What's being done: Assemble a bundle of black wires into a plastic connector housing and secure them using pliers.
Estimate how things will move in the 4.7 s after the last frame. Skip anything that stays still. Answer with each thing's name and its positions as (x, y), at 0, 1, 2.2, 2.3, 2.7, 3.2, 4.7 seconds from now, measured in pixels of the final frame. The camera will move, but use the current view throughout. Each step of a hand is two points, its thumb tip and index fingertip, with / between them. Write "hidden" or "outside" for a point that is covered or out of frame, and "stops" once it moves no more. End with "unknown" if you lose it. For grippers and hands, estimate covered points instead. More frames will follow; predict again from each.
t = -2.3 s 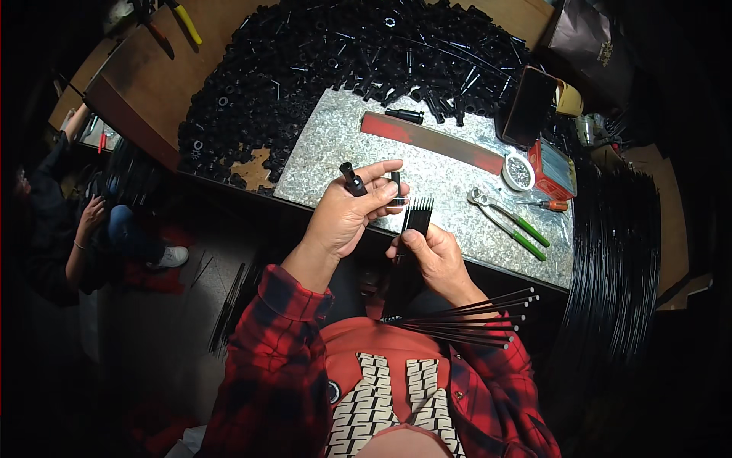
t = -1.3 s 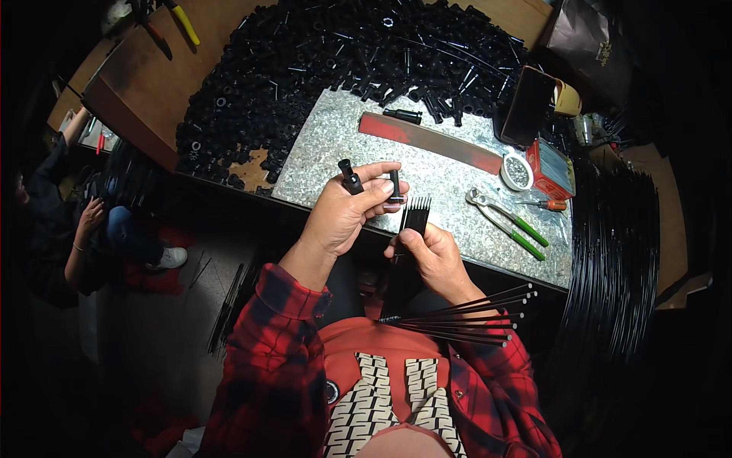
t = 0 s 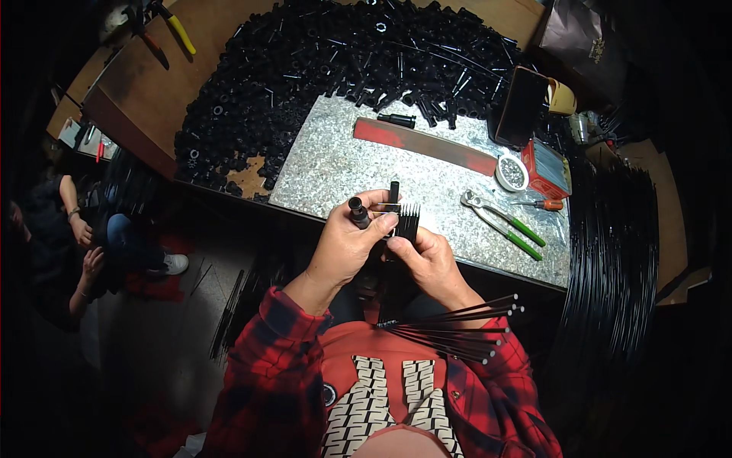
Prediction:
slim black notched connector: (393, 197) (398, 200) (399, 212) (399, 212) (398, 206) (393, 205) hidden
black plastic sleeve housing: (359, 213) (356, 220) (351, 235) (351, 234) (312, 186) (382, 153) (396, 179)
left hand: (393, 216)/(395, 199) (394, 220)/(397, 200) (390, 225)/(406, 214) (391, 224)/(406, 213) (344, 174)/(350, 160) (384, 147)/(406, 155) (381, 213)/(404, 200)

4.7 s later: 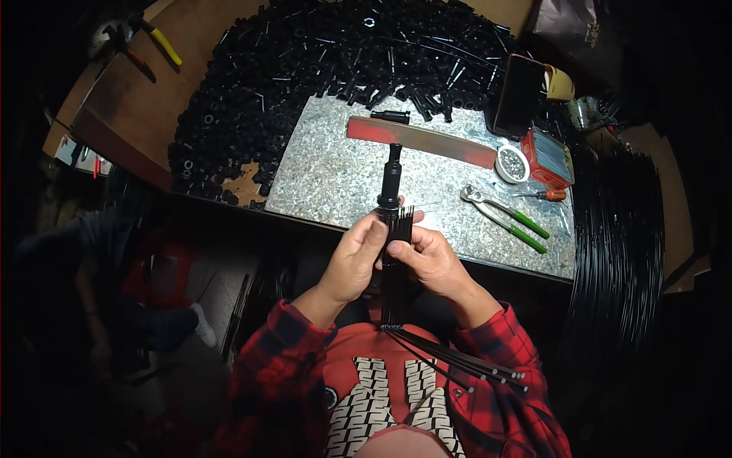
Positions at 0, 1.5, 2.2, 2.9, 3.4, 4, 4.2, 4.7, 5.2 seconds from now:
bundle of black wire ribs: (395, 282) (395, 283) (394, 281) (397, 280) (393, 280) (389, 288) (391, 286) (397, 293) (412, 321)
black plastic sleeve housing: (391, 179) (403, 178) (405, 182) (403, 187) (386, 183) (376, 184) (381, 186) (383, 187) (405, 210)
left hand: (376, 215)/(401, 200) (393, 218)/(422, 219) (390, 215)/(419, 212) (387, 219)/(418, 220) (376, 215)/(403, 203) (367, 214)/(391, 199) (370, 217)/(392, 201) (369, 219)/(397, 205) (388, 246)/(423, 230)
right hand: (390, 244)/(385, 254) (399, 178)/(399, 150) (411, 190)/(409, 149) (408, 228)/(408, 216) (396, 231)/(415, 221) (387, 233)/(389, 249) (391, 232)/(386, 248) (394, 235)/(391, 252) (411, 261)/(407, 279)

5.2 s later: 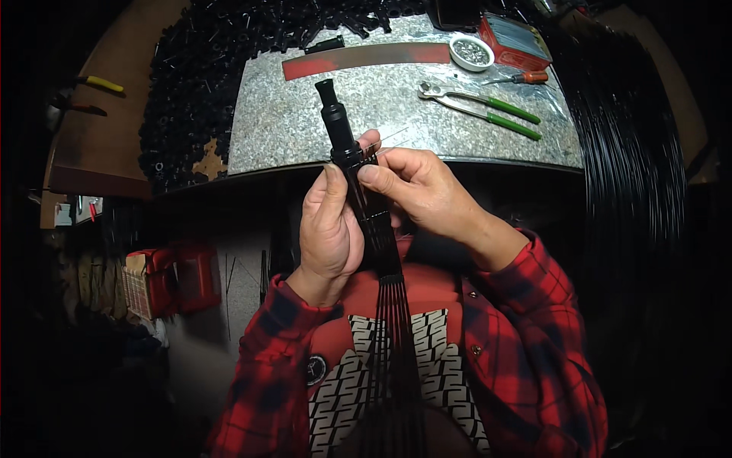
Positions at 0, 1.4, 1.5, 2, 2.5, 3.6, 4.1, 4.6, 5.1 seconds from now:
bundle of black wire ribs: (383, 240) (356, 182) (355, 182) (342, 188) (339, 197) (340, 200) (287, 193) (255, 199) (260, 207)
black plastic sleeve housing: (336, 120) (315, 105) (313, 107) (296, 109) (292, 111) (297, 125) (261, 115) (234, 143) (229, 150)
left hand: (326, 162)/(367, 136) (317, 139)/(342, 112) (317, 138)/(342, 112) (289, 153)/(324, 115) (305, 148)/(320, 121) (308, 159)/(338, 122) (243, 171)/(266, 134) (265, 167)/(247, 155) (254, 180)/(244, 154)
right hand: (362, 172)/(369, 195) (346, 142)/(357, 160) (344, 144)/(357, 161) (331, 152)/(345, 168) (329, 150)/(337, 167) (331, 168)/(348, 177) (294, 167)/(319, 162) (276, 187)/(302, 179) (277, 192)/(295, 185)

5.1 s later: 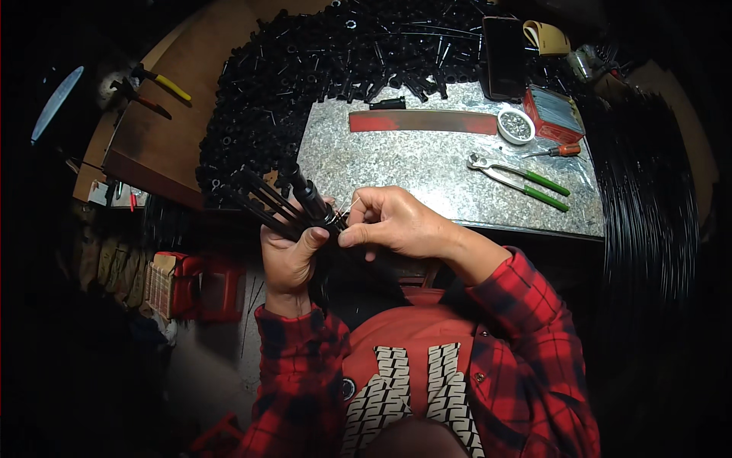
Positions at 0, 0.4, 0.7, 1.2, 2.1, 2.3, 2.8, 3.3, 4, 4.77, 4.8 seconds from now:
bundle of black wire ribs: (326, 246) (333, 247) (331, 244) (329, 245) (328, 246) (329, 246) (328, 248) (301, 241) stops
black plastic sleeve housing: (305, 191) (310, 188) (307, 188) (306, 190) (297, 187) (297, 187) (289, 194) (279, 211) (280, 224) (266, 227) (267, 226)
left hand: (327, 223)/(319, 197) (334, 218)/(320, 192) (334, 216)/(319, 197) (326, 219)/(319, 198) (313, 212)/(304, 197) (314, 215)/(304, 196) (318, 219)/(303, 198) (315, 220)/(298, 201) (318, 230)/(308, 221) (313, 234)/(304, 225) (311, 236)/(303, 225)
right hand: (342, 236)/(357, 233) (339, 229)/(354, 233) (340, 232)/(358, 235) (336, 231)/(357, 236) (330, 228)/(346, 235) (330, 227)/(347, 236) (323, 229)/(344, 236) (322, 236)/(338, 236) (327, 243)/(339, 231) (421, 213)/(428, 181) (433, 209)/(440, 178)

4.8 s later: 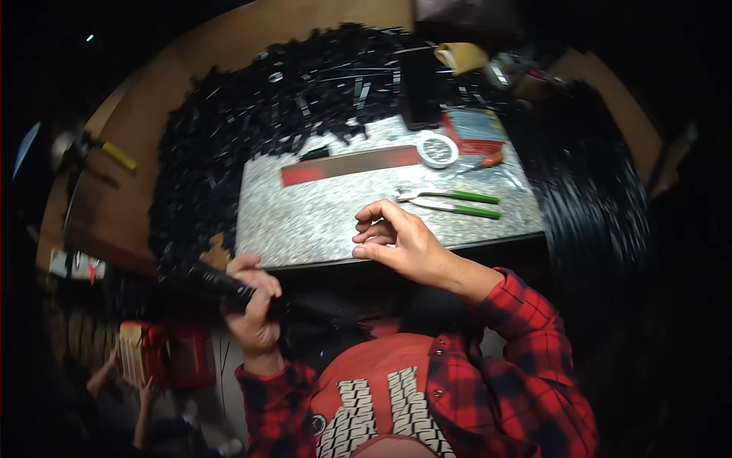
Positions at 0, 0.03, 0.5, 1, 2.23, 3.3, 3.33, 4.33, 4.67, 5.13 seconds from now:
bundle of black wire ribs: (249, 302) (252, 299) (275, 287) (268, 291) (275, 286) (283, 292) stops
black plastic sleeve housing: (222, 286) (223, 285) (241, 272) (252, 284) (271, 272) (288, 283) (285, 282) (285, 281) (277, 280) (285, 286)
green-handled pliers: (448, 203) (448, 203) (455, 200) (451, 191) (364, 263) (372, 300) (368, 290) (375, 288) (371, 291) (384, 284)
left hand: (265, 287)/(255, 280) (263, 289)/(254, 280) (288, 276)/(280, 273) (301, 275)/(293, 275) (328, 294)/(303, 265) (336, 313)/(317, 287) (335, 313)/(315, 286) (327, 321)/(315, 266) (321, 314)/(299, 264) (316, 328)/(307, 270)
right hand: (360, 251)/(362, 221) (370, 245)/(373, 215) (440, 215)/(453, 197) (448, 206)/(461, 201) (383, 265)/(383, 251) (391, 318)/(380, 289) (390, 304)/(378, 274) (394, 304)/(386, 291) (386, 308)/(392, 294) (410, 277)/(408, 258)

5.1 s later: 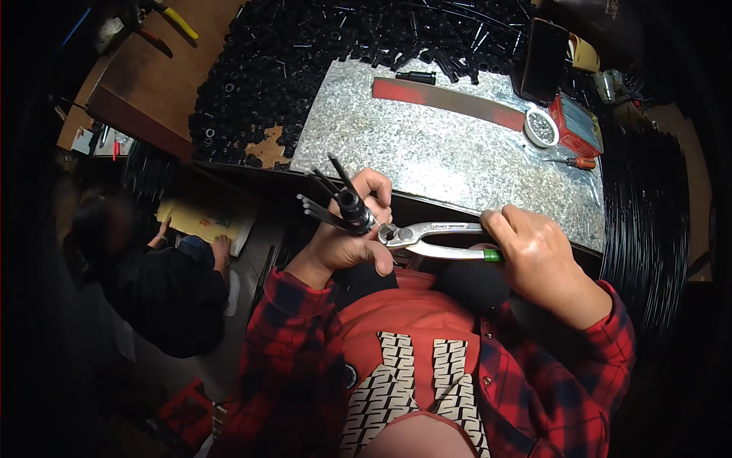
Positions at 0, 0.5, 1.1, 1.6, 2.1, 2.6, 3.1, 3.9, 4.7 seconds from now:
bundle of black wire ribs: (343, 218) (361, 222) (344, 221) (322, 209) (338, 211) (389, 223) (396, 246) (352, 229) (367, 226)
black plastic sleeve housing: (352, 208) (370, 218) (350, 215) (323, 201) (345, 203) (392, 223) (401, 241) (358, 234) (379, 226)
green-handled pliers: (457, 242) (458, 246) (445, 258) (460, 233) (464, 231) (479, 227) (498, 231) (486, 226) (511, 228)
left hand: (380, 271)/(379, 197) (416, 260)/(382, 209) (394, 266)/(368, 203) (338, 242)/(356, 201) (366, 248)/(370, 212) (427, 256)/(404, 205) (410, 276)/(386, 242) (400, 274)/(372, 237) (427, 281)/(401, 233)
right hand: (487, 244)/(494, 224) (490, 251)/(491, 229) (457, 283)/(463, 262) (472, 267)/(482, 240) (481, 240)/(503, 224) (501, 232)/(514, 222) (505, 228)/(519, 220) (503, 222)/(519, 205) (532, 219)/(557, 216)

